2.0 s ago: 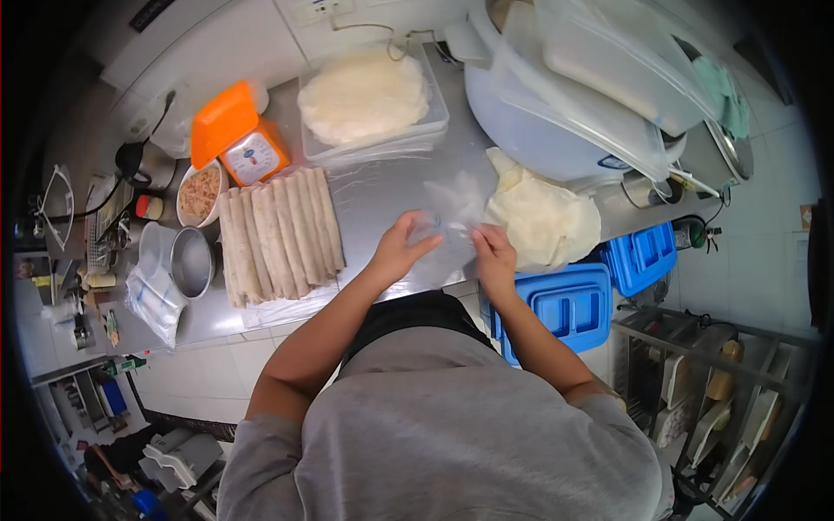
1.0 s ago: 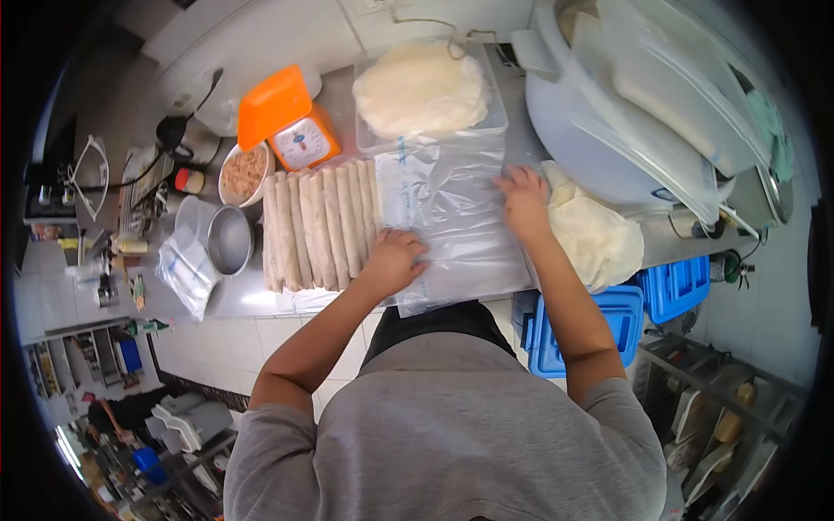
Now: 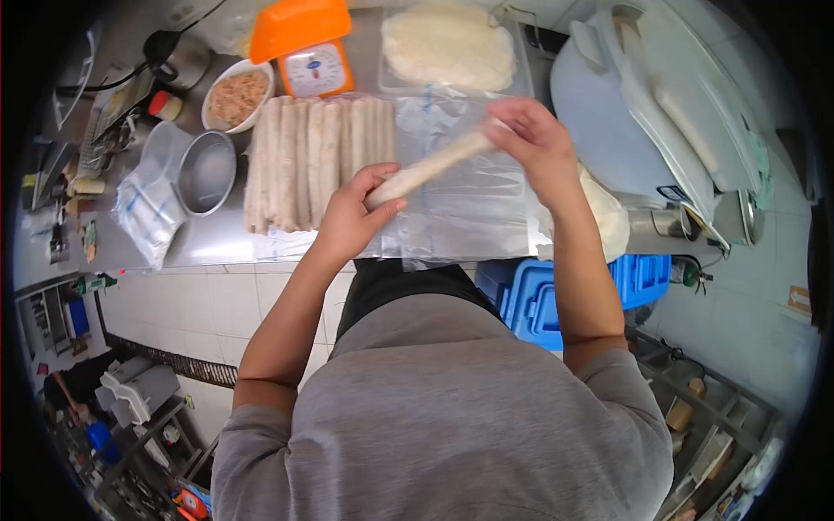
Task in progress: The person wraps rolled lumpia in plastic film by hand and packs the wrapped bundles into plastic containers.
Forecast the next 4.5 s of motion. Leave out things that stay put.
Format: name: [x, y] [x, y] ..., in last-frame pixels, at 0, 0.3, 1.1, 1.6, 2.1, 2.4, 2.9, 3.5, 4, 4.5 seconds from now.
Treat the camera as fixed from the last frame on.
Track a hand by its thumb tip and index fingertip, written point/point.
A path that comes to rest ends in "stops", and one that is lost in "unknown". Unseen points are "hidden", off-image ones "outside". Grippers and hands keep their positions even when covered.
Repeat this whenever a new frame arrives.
clear plastic sheet with blue print: [463, 189] [463, 189] [480, 175] [492, 170] [492, 161] [491, 193] [501, 200] stops
rolled lumpia: [434, 165] [474, 212] [452, 217] [459, 211] [468, 209] [466, 249] [469, 244] [469, 244] [469, 244] [478, 248]
rolled lumpia: hidden hidden hidden hidden hidden hidden [348, 165] [510, 190] [482, 220] [484, 234]
left hand: [405, 206]/[395, 169] [438, 226]/[442, 208] [409, 262]/[414, 253] [410, 204]/[407, 201] [439, 210]/[442, 192] [430, 260]/[423, 243] [362, 207]/[326, 193] [431, 202]/[424, 180] [438, 229]/[439, 216] [437, 257]/[440, 234]
right hand: [490, 125]/[491, 109] [516, 202]/[515, 196] [504, 221]/[491, 211] [525, 251]/[523, 237] [499, 217]/[493, 204] [501, 255]/[497, 243] [516, 231]/[515, 210] [514, 190]/[494, 179] [508, 217]/[503, 203] [506, 252]/[502, 233]

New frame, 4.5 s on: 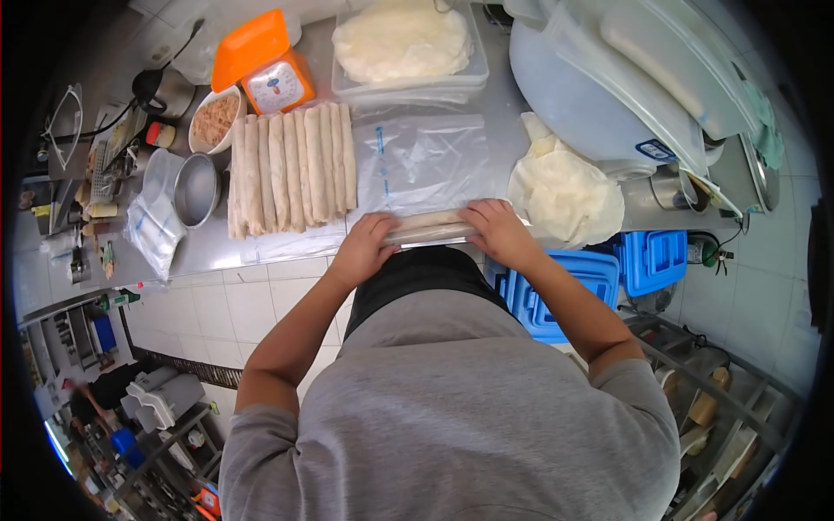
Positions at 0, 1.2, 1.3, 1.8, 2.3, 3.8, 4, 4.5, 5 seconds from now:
clear plastic sheet with blue print: [424, 172] [408, 179] [408, 179] [408, 179] [421, 170] [526, 136] [759, 103] hidden [473, 194]
rolled lumpia: [430, 234] [417, 216] [417, 216] [417, 216] [417, 216] [483, 158] [578, 127] [570, 166] [464, 203]
rolled lumpia: [429, 219] [416, 205] [416, 205] [416, 205] [416, 205] [503, 141] [665, 95] [752, 148] [472, 192]
rolled lumpia: hidden [301, 160] [299, 158] [429, 167] [422, 187] [467, 137] [514, 95] [493, 113] [461, 185]
left hand: [398, 248]/[397, 224] [320, 167]/[304, 151] [319, 168]/[302, 153] [405, 187]/[414, 158] [397, 153]/[398, 139] [398, 163]/[408, 102] [426, 138]/outside [404, 171]/outside [415, 209]/[422, 170]
right hand: [469, 237]/[461, 217] [430, 161]/[430, 140] [435, 152]/[432, 132] [460, 148]/[454, 141] [449, 149]/[444, 138] [508, 188]/[519, 135] [581, 167]/[634, 87] [596, 127]/[581, 126] [480, 180]/[479, 172]

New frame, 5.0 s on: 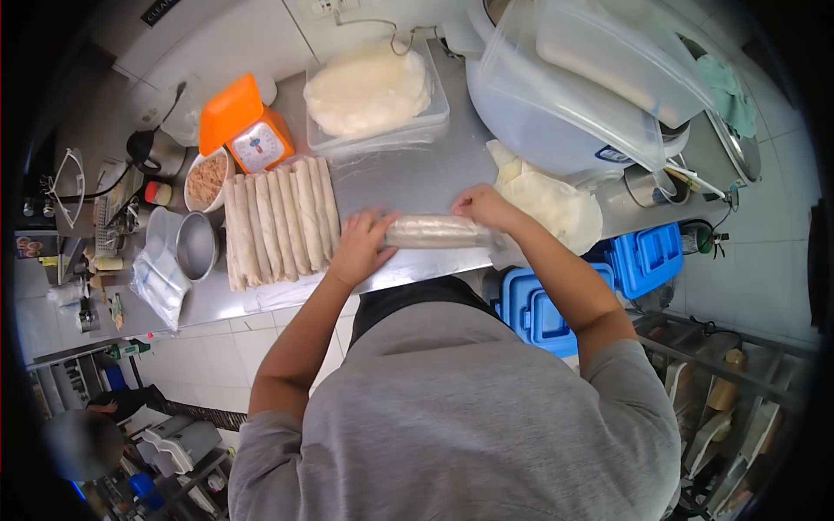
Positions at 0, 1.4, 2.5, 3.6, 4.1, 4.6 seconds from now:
clear plastic sheet with blue print: [437, 232] [380, 209] [395, 215] [395, 234] [390, 227] [399, 225]
rolled lumpia: [437, 240] [369, 215] [349, 235] [382, 249] stops
rolled lumpia: [437, 231] [380, 208] [378, 217] stops
rolled lumpia: [437, 221] [388, 205] [421, 204] [433, 172] [434, 181] [434, 181]
plain clear plastic sheet: hidden hidden [523, 196] [561, 213] stops
left hand: [395, 250]/[395, 213] [377, 195]/[381, 180] [355, 224]/[332, 203] [376, 238]/[340, 220] [349, 253]/[366, 254] [355, 248]/[366, 232]
right hand: [454, 214]/[453, 206] [435, 164]/[426, 178] [582, 177]/[588, 171] [426, 183]/[422, 158] [418, 283]/[428, 265] [410, 283]/[412, 264]

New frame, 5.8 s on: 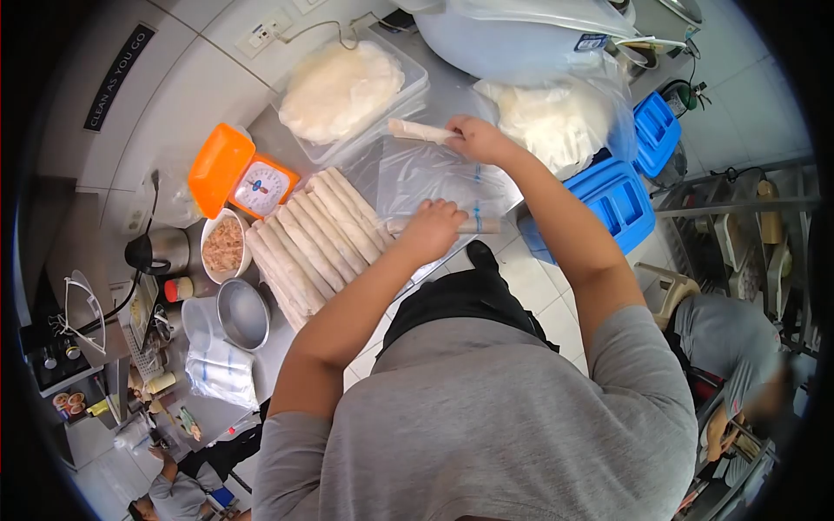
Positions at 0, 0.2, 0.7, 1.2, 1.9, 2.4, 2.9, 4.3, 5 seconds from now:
clear plastic sheet with blue print: [437, 182] [435, 193] [436, 177] [447, 167] [445, 156] [438, 159] [439, 159] [451, 157] hidden
rolled lumpia: [440, 225] [443, 232] [440, 231] [448, 204] [448, 204] [444, 205] [450, 204] [454, 161] hidden
rolled lumpia: [437, 135] [429, 175] [440, 221] [447, 193] [447, 193] [443, 193] [449, 192] [453, 156] hidden
rolled lumpia: [448, 136] [448, 136] [448, 136] [444, 137] [441, 98] [439, 179] [448, 182] [451, 150] hidden
left hand: [451, 239]/[463, 216] [454, 252]/[466, 231] [412, 234]/[418, 210] [418, 169]/[428, 158] [411, 107]/[418, 91] [409, 188]/[415, 173] [427, 210]/[427, 179] [425, 172]/[428, 152] unknown
right hand: [447, 143]/[449, 136] [454, 185]/[454, 173] [469, 240]/[463, 224] [469, 142]/[460, 128] [466, 100]/[460, 89] [475, 186]/[463, 178] [485, 211]/[476, 184] [485, 162]/[469, 142] [661, 45]/[668, 25]

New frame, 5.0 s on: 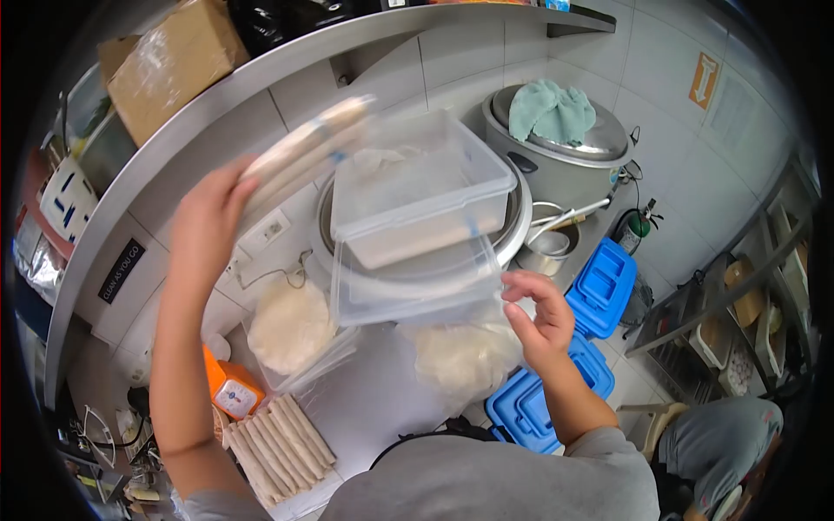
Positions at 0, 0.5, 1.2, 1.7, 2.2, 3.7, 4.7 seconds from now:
clear plastic sheet with blue print: [306, 150] [415, 205] [417, 211] hidden hidden hidden hidden
rolled lumpia: [310, 164] [421, 209] hidden hidden hidden hidden hidden
rolled lumpia: [306, 150] [418, 200] hidden hidden hidden hidden hidden
rolled lumpia: [302, 137] [416, 192] hidden hidden hidden hidden hidden
plain clear plastic sheet: [469, 354] [469, 354] [422, 371] [348, 406] [346, 417] [358, 413] [367, 405]
left hand: [251, 181]/[249, 161] [412, 192]/[414, 191] [375, 381]/[392, 355] [344, 415]/[356, 421] [340, 454]/[317, 440] [351, 455]/[350, 445] [354, 447]/[351, 434]
right hand: [505, 309]/[512, 280] [538, 284]/[542, 267] [462, 389]/[448, 380] [306, 384]/[287, 364] [319, 399]/[311, 374] [425, 445]/[417, 439] [415, 439]/[404, 433]

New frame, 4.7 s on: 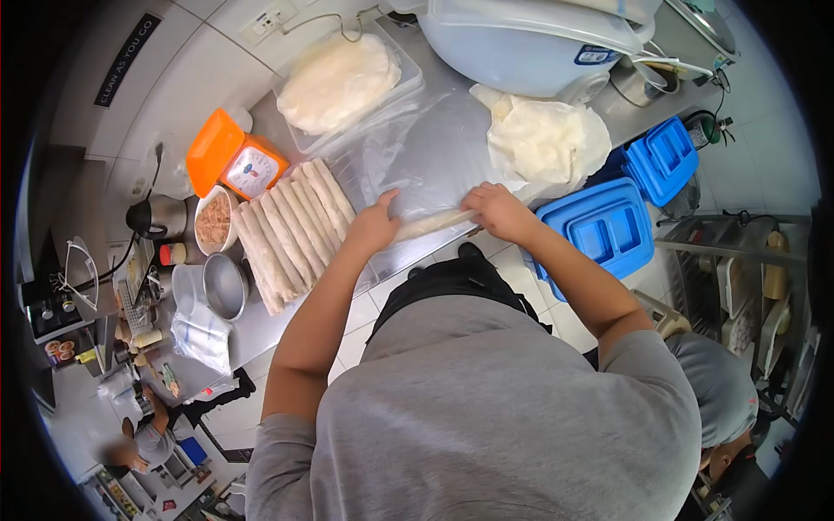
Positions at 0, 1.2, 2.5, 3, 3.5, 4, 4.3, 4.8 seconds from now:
plain clear plastic sheet: [424, 169] [409, 163] [409, 163] [408, 163] [411, 172] [417, 160] stops
rolled lumpia: [434, 223] [427, 202] [427, 202] [428, 201] [429, 214] [371, 225] stops
rolled lumpia: hidden hidden hidden hidden hidden [322, 204] [318, 209] [414, 183]
left hand: [395, 224]/[392, 209] [389, 191]/[394, 179] [380, 200]/[381, 191] [412, 220]/[410, 201] [405, 237]/[399, 223] [389, 230]/[377, 207] [353, 269]/[334, 245] [386, 200]/[385, 186]
right hand: [475, 222]/[465, 211] [477, 132]/[480, 110] [470, 272]/[455, 261] [474, 199]/[454, 190] [482, 214]/[470, 198] [329, 183]/[319, 165] [302, 177]/[299, 162] [459, 163]/[454, 156]

